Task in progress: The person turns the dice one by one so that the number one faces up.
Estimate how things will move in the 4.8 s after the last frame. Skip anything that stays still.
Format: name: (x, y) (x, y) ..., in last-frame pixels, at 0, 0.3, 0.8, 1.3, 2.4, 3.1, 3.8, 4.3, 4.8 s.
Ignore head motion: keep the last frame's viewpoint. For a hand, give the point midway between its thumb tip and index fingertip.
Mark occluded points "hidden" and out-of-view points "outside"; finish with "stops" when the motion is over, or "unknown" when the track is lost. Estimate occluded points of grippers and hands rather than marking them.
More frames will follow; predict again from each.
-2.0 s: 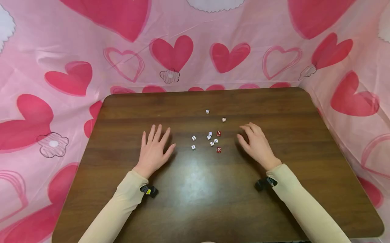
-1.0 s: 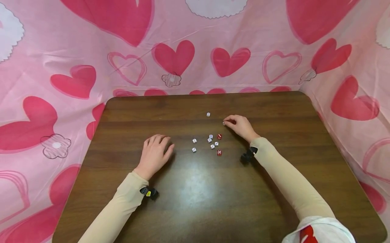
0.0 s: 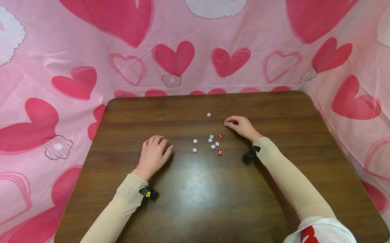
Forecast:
small white die: (225, 124) (226, 123) (227, 125) (231, 133) (233, 151) (233, 155) stops
left hand: (170, 146) (169, 147) (171, 147) (171, 146) (173, 148) (186, 150) (196, 152) stops
right hand: (226, 124) (226, 124) (228, 127) (232, 136) (234, 154) (233, 158) stops

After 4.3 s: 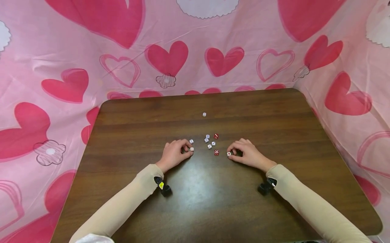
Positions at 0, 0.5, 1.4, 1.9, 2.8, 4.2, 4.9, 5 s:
small white die: (229, 154) (228, 154) (228, 154) (228, 154) (229, 154) (222, 161) stops
small white die: (192, 149) (192, 149) (191, 149) (190, 148) (195, 156) (216, 162) stops
left hand: (192, 152) (192, 152) (192, 151) (192, 151) (195, 159) (217, 164) stops
right hand: (229, 157) (229, 157) (229, 156) (229, 156) (229, 157) (223, 164) (220, 163) (222, 158)

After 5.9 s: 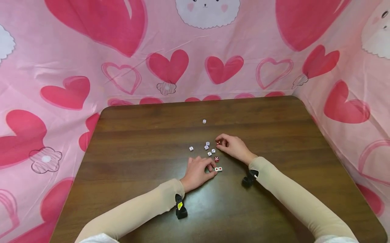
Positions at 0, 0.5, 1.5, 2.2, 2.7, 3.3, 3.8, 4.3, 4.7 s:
red die with white dots: (218, 142) (220, 141) (218, 140) (223, 140) (222, 142) (222, 141) (223, 140) (224, 140) (224, 149)
right hand: (216, 144) (218, 142) (219, 141) (219, 141) (219, 143) (220, 141) (221, 140) (224, 143) (225, 151)

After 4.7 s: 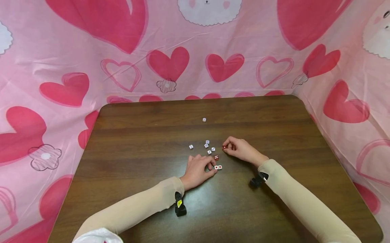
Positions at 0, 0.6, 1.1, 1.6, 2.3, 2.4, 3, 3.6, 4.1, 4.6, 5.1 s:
red die with white dots: (224, 147) (225, 163) stops
left hand: (217, 170) (217, 170) (217, 170) (218, 169) (209, 161) (199, 153) (190, 147) (192, 148) (191, 149) (192, 146) (193, 146)
right hand: (225, 150) (226, 166) stops

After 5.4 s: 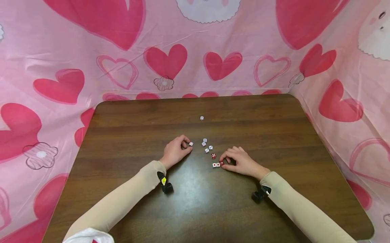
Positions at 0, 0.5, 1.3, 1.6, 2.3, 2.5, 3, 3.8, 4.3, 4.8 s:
small white die: (191, 144) (192, 143) (192, 143) (193, 143) (192, 147) (192, 149) (198, 160) (208, 166) stops
left hand: (191, 146) (191, 146) (193, 142) (193, 144) (192, 150) (192, 151) (197, 162) (207, 169) stops

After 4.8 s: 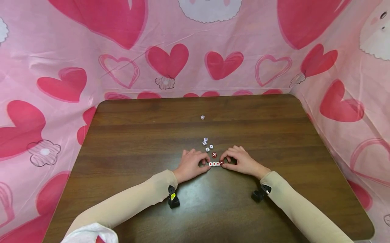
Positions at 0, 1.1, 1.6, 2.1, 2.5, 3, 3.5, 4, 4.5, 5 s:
small white die: (208, 150) (208, 150) (206, 151) (206, 150) (206, 150) (204, 150) (204, 150) (200, 151) (201, 157) (205, 163)
left hand: (210, 167) (207, 150) (208, 152) (207, 153) (208, 152) (207, 152) (205, 151) (202, 153) (201, 161) (206, 166)

